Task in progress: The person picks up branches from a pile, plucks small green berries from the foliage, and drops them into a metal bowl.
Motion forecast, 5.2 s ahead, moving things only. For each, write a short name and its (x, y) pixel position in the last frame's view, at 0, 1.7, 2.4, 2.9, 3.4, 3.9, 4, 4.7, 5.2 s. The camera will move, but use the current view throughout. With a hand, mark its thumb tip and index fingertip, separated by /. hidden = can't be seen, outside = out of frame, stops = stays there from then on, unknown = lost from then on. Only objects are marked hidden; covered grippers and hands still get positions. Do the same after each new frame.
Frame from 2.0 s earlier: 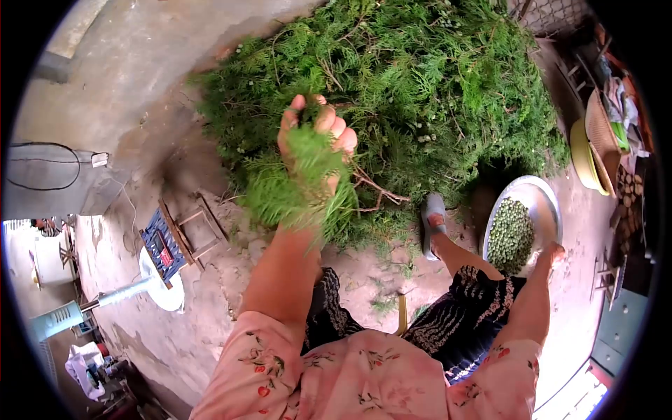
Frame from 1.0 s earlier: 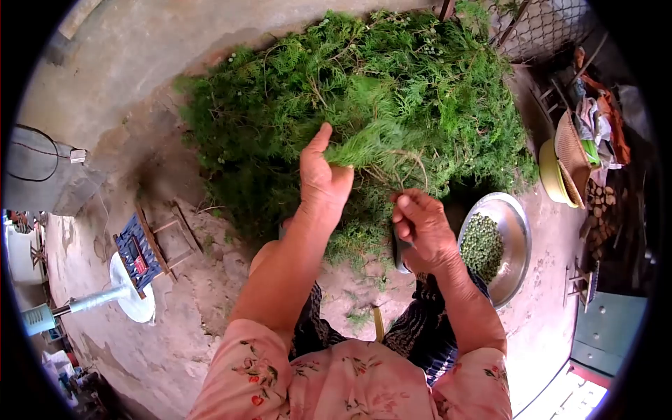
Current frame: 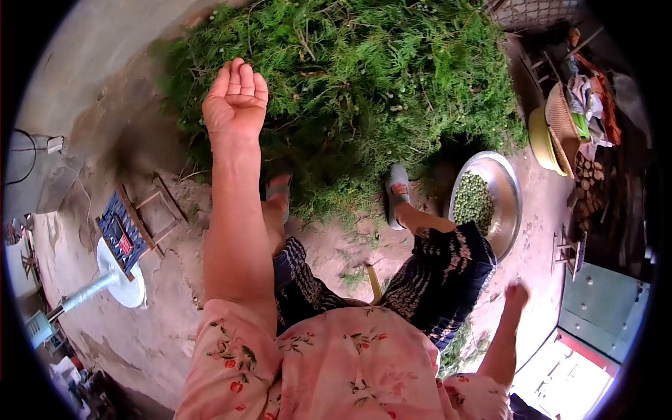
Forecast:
large forked cypress branch with berries: hidden (383, 95) (363, 118) (372, 117) (362, 123) (367, 118) (369, 120) (373, 127) (369, 127)
left hand: (222, 70)/(228, 64) (311, 67)/(319, 70) (366, 79)/(356, 76) (356, 85)/(352, 76) (364, 82)/(367, 82) (381, 95)/(381, 95) (385, 96)/(384, 98) (389, 106)/(388, 104) (380, 97)/(378, 104)
right hand: (517, 287)/(515, 289) (404, 103)/(402, 103) (367, 122)/(373, 124) (376, 112)/(381, 122) (381, 106)/(382, 110) (415, 77)/(397, 78) (410, 80)/(396, 81) (406, 82)/(396, 80) (415, 82)/(406, 84)

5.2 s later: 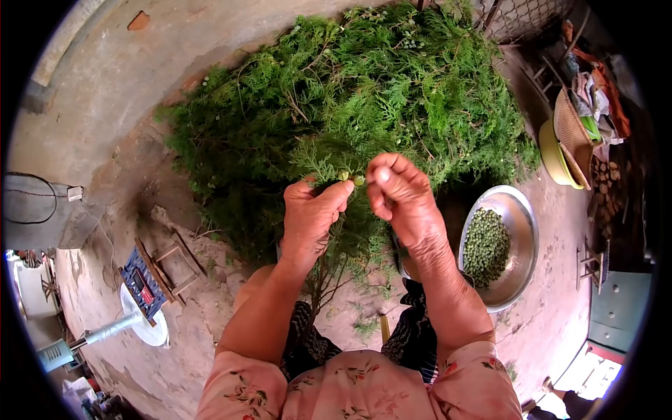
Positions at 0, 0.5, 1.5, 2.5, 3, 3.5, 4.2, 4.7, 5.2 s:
large forked cypress branch with berries: (340, 218) (341, 219) (341, 203) (337, 182) (316, 190) (319, 199) (346, 213) (343, 218) (345, 219)
left hand: (349, 184)/(348, 192) (355, 186)/(357, 185) (302, 180)/(308, 186) (271, 155)/(283, 171) (314, 174)/(311, 165) (312, 165)/(315, 159) (347, 188)/(355, 187) (347, 184)/(354, 195) (343, 192)/(351, 203)
right hand: (382, 165)/(376, 165) (384, 167)/(379, 171) (393, 170)/(385, 172) (343, 200)/(348, 202) (333, 222)/(338, 219) (341, 226)/(341, 225) (362, 173)/(360, 165) (376, 174)/(367, 173) (366, 192)/(360, 166)

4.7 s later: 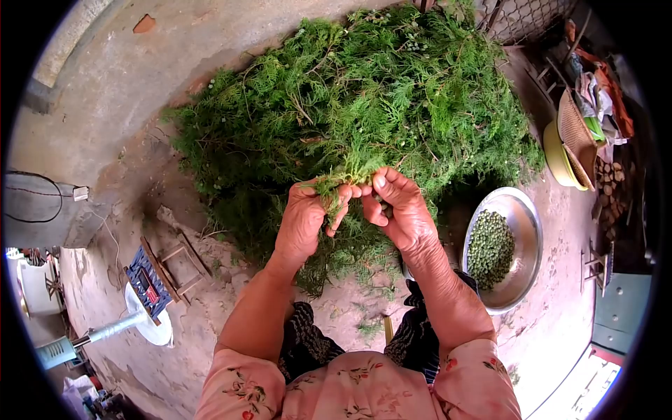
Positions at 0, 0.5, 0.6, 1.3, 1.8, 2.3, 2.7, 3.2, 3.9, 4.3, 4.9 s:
large forked cypress branch with berries: (346, 218) (348, 219) (348, 220) (342, 221) (336, 223) (342, 224) (343, 223) (345, 225) (345, 229) (342, 227) (346, 268)
handful of small green berries: (384, 207) hidden hidden hidden (381, 213) (384, 217) (384, 218) (382, 217) (381, 220) (416, 194) hidden
left hand: (349, 186)/(357, 196) (346, 193)/(354, 204) (342, 192)/(353, 206) (333, 184)/(337, 212) (333, 194)/(335, 215) (344, 197)/(346, 216) (335, 189)/(340, 218) (344, 194)/(351, 219) (348, 201)/(347, 227) (332, 187)/(325, 218) (320, 202)/(330, 226)
right hand: (378, 175)/(370, 174) (369, 193)/(363, 168) (366, 196)/(359, 170) (356, 195)/(348, 190) (373, 185)/(363, 178) (384, 180)/(364, 183) (377, 190)/(361, 182) (379, 188)/(368, 194) (369, 194)/(357, 179) (423, 162)/(413, 168) (518, 255)/(528, 250)

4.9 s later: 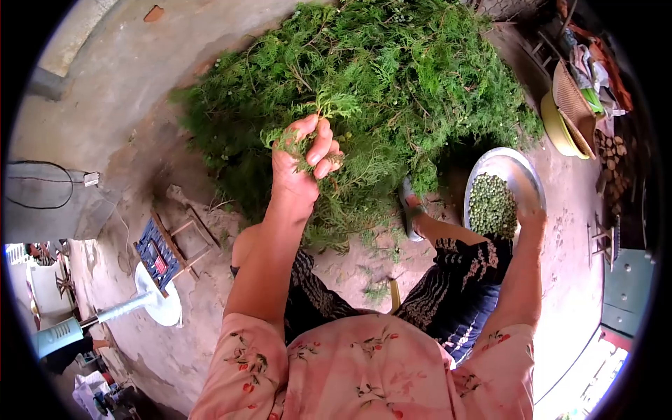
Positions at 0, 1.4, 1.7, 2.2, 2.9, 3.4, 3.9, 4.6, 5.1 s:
large forked cypress branch with berries: (336, 173) (420, 257) (374, 282) (361, 286) (360, 311) (357, 319) (345, 320) (342, 317) (347, 330)
left hand: (310, 114)/(318, 133) (382, 248)/(388, 233) (409, 258)/(415, 231) (385, 258)/(392, 246) (382, 283)/(378, 282) (379, 293)/(373, 291) (353, 294)/(358, 281) (353, 295)/(358, 282) (319, 285)/(348, 304)
right hand: (518, 206)/(528, 202) (458, 253)/(441, 249) (397, 290)/(395, 273) (409, 308)/(389, 291) (390, 292)/(397, 278) (379, 313)/(385, 301) (462, 270)/(459, 257) (393, 288)/(382, 277) (381, 309)/(382, 294)

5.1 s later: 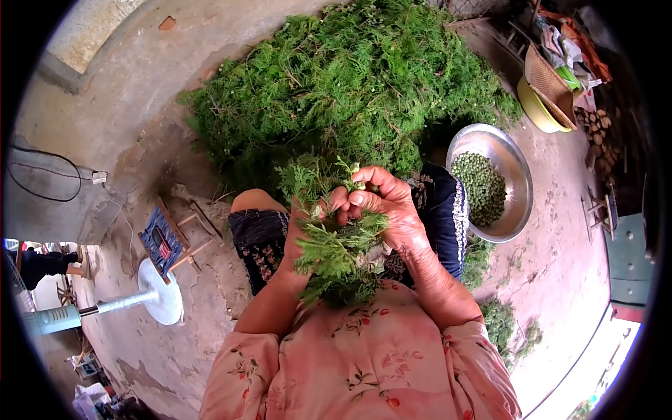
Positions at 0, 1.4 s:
left hand: (304, 188)/(331, 208) (306, 193)/(328, 175)
right hand: (357, 196)/(355, 182) (374, 177)/(377, 170)

